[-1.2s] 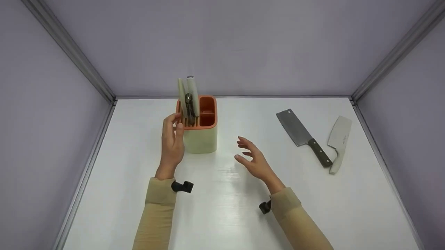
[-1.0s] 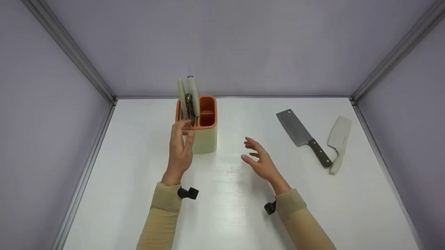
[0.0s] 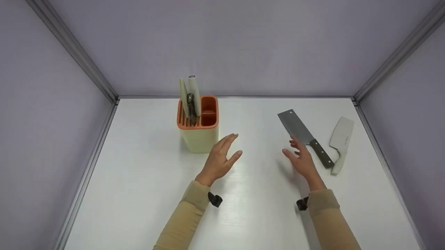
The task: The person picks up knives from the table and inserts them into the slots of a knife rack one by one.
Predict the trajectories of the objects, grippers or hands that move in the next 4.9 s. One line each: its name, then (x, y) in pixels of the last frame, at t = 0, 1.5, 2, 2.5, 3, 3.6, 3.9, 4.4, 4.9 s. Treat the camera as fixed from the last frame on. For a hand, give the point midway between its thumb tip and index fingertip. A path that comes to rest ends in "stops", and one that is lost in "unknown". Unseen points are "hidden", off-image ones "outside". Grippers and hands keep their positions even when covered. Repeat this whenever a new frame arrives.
steel cleaver with dark handle: (304, 137) (300, 135) (291, 134) (291, 134) (284, 135) (276, 137) (271, 138) (268, 144) (257, 145)
left hand: (240, 142) (257, 155) (262, 157) (263, 158) (260, 156) (253, 146) (253, 141) (255, 130) (257, 123)
right hand: (287, 142) (301, 146) (291, 149) (284, 151) (274, 149) (266, 141) (265, 137) (260, 132) (253, 134)

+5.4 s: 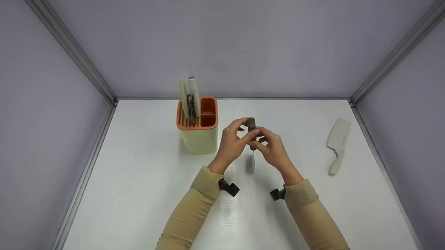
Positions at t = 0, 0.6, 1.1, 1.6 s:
steel cleaver with dark handle: (253, 147) (248, 148) (241, 151) (228, 154)
left hand: (256, 125) (256, 125) (248, 125) (234, 127)

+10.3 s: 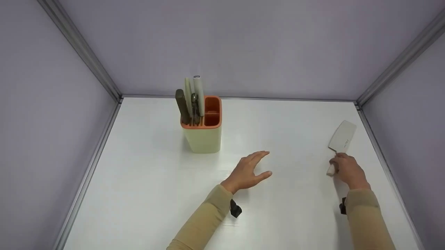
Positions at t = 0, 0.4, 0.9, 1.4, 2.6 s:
white cleaver: (339, 146) (337, 145) (329, 142) (316, 140) (270, 143)
right hand: (332, 164) (328, 163) (316, 155) (301, 145) (267, 141)

